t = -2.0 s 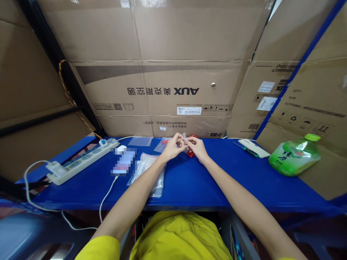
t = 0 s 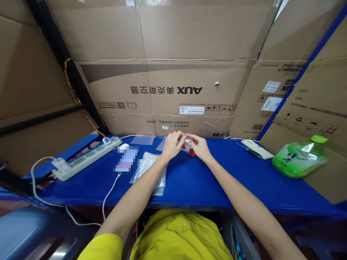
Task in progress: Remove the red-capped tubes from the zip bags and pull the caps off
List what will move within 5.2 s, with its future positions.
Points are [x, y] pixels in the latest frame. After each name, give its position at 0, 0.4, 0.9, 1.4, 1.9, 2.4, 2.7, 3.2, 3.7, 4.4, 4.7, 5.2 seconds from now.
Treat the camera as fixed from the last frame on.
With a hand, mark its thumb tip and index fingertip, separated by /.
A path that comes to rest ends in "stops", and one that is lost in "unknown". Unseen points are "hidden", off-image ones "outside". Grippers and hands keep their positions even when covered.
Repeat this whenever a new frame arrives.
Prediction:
clear zip bag: [186, 143] [187, 139] [184, 142] [183, 143] [184, 143] [184, 142] [184, 143] [183, 142] [183, 143] [183, 142] [175, 135] [176, 135]
bunch of red-capped tubes: [185, 144] [188, 139] [186, 141] [184, 141] [186, 142] [186, 142] [187, 143] [188, 141] [190, 141] [191, 139] [196, 136] [189, 142]
left hand: [186, 138]/[184, 140] [187, 145]/[185, 134] [186, 145]/[182, 146] [186, 145]/[181, 147] [186, 145]/[181, 148] [185, 143]/[183, 146] [184, 143]/[185, 145] [183, 140]/[185, 142] [181, 138]/[181, 143] [179, 137]/[180, 142] [171, 134]/[172, 136] [173, 135]/[172, 136]
right hand: [190, 142]/[185, 136] [192, 138]/[192, 131] [191, 142]/[189, 137] [190, 142]/[188, 139] [188, 144]/[186, 140] [188, 144]/[186, 138] [187, 146]/[185, 139] [185, 146]/[184, 140] [188, 147]/[186, 141] [192, 143]/[191, 138] [198, 136]/[199, 134] [191, 147]/[190, 143]

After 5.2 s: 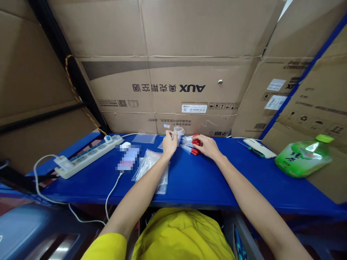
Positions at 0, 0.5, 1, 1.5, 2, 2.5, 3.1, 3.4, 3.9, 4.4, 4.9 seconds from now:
clear zip bag: [178, 134] [182, 135] [189, 139] [193, 139] [188, 137] [191, 137] [190, 142] [187, 146] [184, 149] stops
left hand: [175, 133]/[174, 134] [179, 137]/[178, 134] [191, 140]/[190, 134] [193, 140]/[192, 138] [188, 134]/[186, 133] [188, 136]/[185, 134] [181, 132]/[181, 137] [176, 130]/[181, 137] [184, 136]/[182, 141] [186, 138]/[184, 142] [184, 136]/[183, 140]
right hand: [193, 145]/[192, 141] [192, 147]/[194, 144] [195, 136]/[193, 136] [201, 131]/[198, 133] [195, 137]/[197, 135] [202, 132]/[205, 130] [202, 133]/[205, 131] [197, 135]/[201, 133] [193, 136]/[197, 134] [193, 136]/[196, 135] [192, 140]/[193, 139]

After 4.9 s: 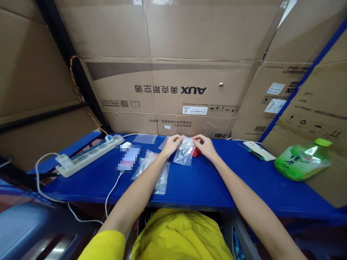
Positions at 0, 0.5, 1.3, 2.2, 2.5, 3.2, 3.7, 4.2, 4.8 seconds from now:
clear zip bag: [184, 150] [187, 155] [185, 152] [185, 151] [185, 148] [185, 145] [183, 141] [186, 148] [180, 144]
left hand: [185, 137]/[183, 141] [191, 140]/[189, 143] [189, 137]/[188, 140] [190, 138]/[189, 140] [189, 136]/[188, 138] [188, 134]/[185, 138] [180, 128]/[180, 133] [185, 135]/[184, 136] [179, 128]/[177, 128]
right hand: [193, 141]/[193, 140] [191, 140]/[192, 143] [191, 140]/[192, 142] [192, 140]/[192, 141] [194, 138]/[194, 140] [196, 136]/[197, 140] [189, 142]/[193, 146] [186, 148]/[194, 150] [188, 143]/[192, 149]

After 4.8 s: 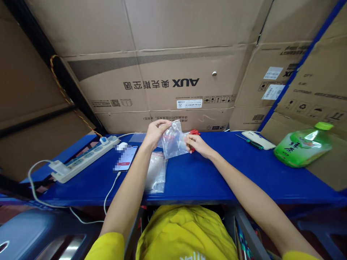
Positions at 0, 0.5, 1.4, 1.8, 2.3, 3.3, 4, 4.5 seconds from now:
clear zip bag: [174, 140] [149, 168] [156, 174] stops
bunch of red-capped tubes: [169, 136] [169, 136] [169, 136] [168, 137] [167, 137] [171, 142] [174, 143] [174, 144]
left hand: [173, 123]/[170, 124] [154, 152]/[147, 150] [165, 134]/[166, 136] [163, 135]/[164, 138] [162, 135]/[164, 138] [173, 133]/[171, 143] [175, 137]/[174, 143] [173, 138]/[171, 142]
right hand: [183, 138]/[188, 144] [188, 131]/[186, 142] [185, 134]/[185, 145] [174, 137]/[173, 137] [172, 135]/[171, 134] [174, 139]/[175, 140] [174, 138]/[177, 140] [176, 138]/[179, 139]

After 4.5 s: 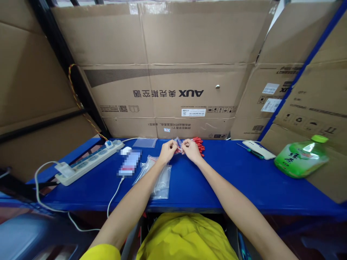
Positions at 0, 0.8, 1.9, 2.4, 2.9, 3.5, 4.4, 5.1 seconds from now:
clear zip bag: [178, 146] [178, 146] [177, 142] [177, 140] [177, 140] [176, 139] [176, 142] [172, 135]
bunch of red-capped tubes: [178, 150] [179, 148] [179, 142] [180, 140] [180, 141] [181, 139] [186, 142] [194, 137]
left hand: [178, 145]/[176, 149] [176, 140]/[176, 145] [173, 138]/[170, 137] [171, 137]/[168, 137] [171, 136]/[168, 137] [175, 138]/[169, 134] [177, 140]/[174, 140] [167, 136]/[162, 136]
right hand: [181, 144]/[183, 146] [182, 145]/[176, 141] [185, 142]/[181, 138] [188, 142]/[182, 134] [185, 145]/[183, 134] [183, 143]/[183, 135] [183, 144]/[181, 138] [195, 138]/[194, 135]

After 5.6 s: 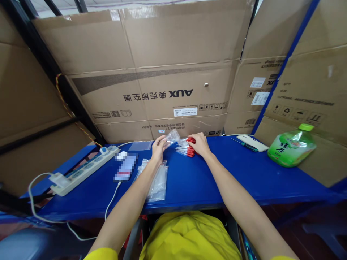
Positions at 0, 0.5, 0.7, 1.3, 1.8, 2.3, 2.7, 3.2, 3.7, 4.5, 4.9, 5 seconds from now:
clear zip bag: [172, 138] [173, 138] [174, 138] [180, 140] [176, 148] [177, 157] [178, 158] [177, 158] [177, 157] stops
left hand: [167, 139]/[165, 136] [168, 139]/[166, 137] [170, 139]/[167, 136] [175, 142]/[171, 137] [173, 137]/[173, 137] [178, 143]/[176, 143] [181, 143]/[178, 144] [179, 141]/[177, 144] stops
right hand: [188, 142]/[187, 138] [191, 137]/[191, 137] [191, 135]/[192, 136] [191, 132]/[191, 130] [185, 138]/[185, 132] [180, 142]/[180, 144] [178, 143]/[180, 146] [177, 143]/[179, 146] [178, 143]/[179, 145] stops

